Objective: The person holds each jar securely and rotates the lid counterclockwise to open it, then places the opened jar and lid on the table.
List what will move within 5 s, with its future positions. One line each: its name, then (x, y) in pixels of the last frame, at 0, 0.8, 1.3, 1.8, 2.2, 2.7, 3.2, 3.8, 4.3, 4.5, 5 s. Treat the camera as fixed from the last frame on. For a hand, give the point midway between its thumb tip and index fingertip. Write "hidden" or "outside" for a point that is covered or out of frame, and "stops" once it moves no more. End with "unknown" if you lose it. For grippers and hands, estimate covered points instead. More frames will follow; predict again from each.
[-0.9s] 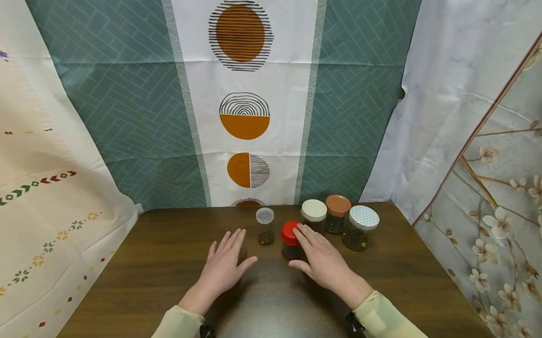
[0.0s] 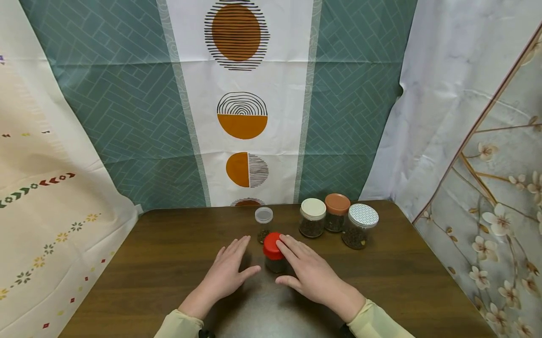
red lid: (274, 245) (272, 249) (276, 249) (282, 248) (282, 249) (281, 254) (279, 259) stops
left hand: (251, 253) (265, 260) (272, 262) (276, 261) (276, 261) (271, 265) (268, 271) stops
right hand: (275, 261) (274, 265) (280, 265) (286, 264) (287, 267) (284, 271) (281, 267) (276, 254) stops

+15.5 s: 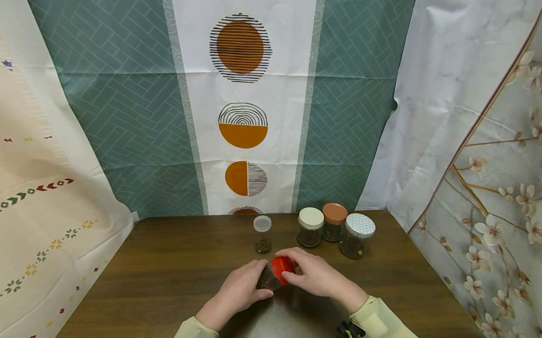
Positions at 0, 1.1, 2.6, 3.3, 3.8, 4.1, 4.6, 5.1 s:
clear glass jar with dark contents: (268, 277) (268, 277) (263, 276) (245, 270) (235, 266) (227, 263) (218, 260) (210, 254)
red lid: (283, 269) (283, 268) (283, 265) (272, 266) (266, 268) (259, 272) (245, 268) (236, 264)
left hand: (269, 280) (268, 281) (263, 281) (242, 277) (232, 273) (225, 271) (216, 267) (207, 261)
right hand: (277, 265) (276, 263) (278, 261) (267, 262) (260, 266) (253, 271) (240, 266) (232, 263)

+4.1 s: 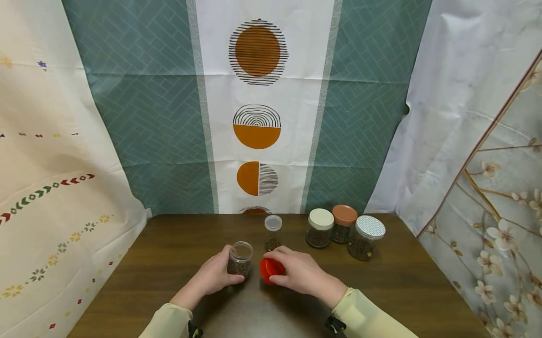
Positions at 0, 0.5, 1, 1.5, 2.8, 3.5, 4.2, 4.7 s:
clear glass jar with dark contents: (240, 260) (231, 257) (224, 250) (216, 243) (212, 233) stops
red lid: (271, 269) (258, 266) (249, 260) (244, 256) (238, 241) (236, 236) (236, 236) (242, 237)
left hand: (237, 268) (228, 264) (219, 257) (211, 251) (206, 241) (204, 237) (204, 237) (195, 232)
right hand: (265, 268) (252, 264) (243, 260) (238, 257) (236, 249) (235, 246) (235, 247) (231, 251)

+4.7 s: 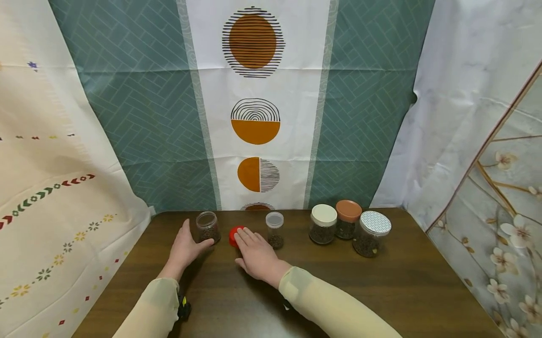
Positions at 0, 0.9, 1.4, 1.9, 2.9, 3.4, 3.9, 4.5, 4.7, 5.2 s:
left hand: (196, 230) (213, 232) (231, 237) (248, 238) (263, 234) (266, 230) (270, 229) (274, 232) (275, 235) (273, 242)
right hand: (232, 248) (255, 265) (270, 266) (286, 265) unknown

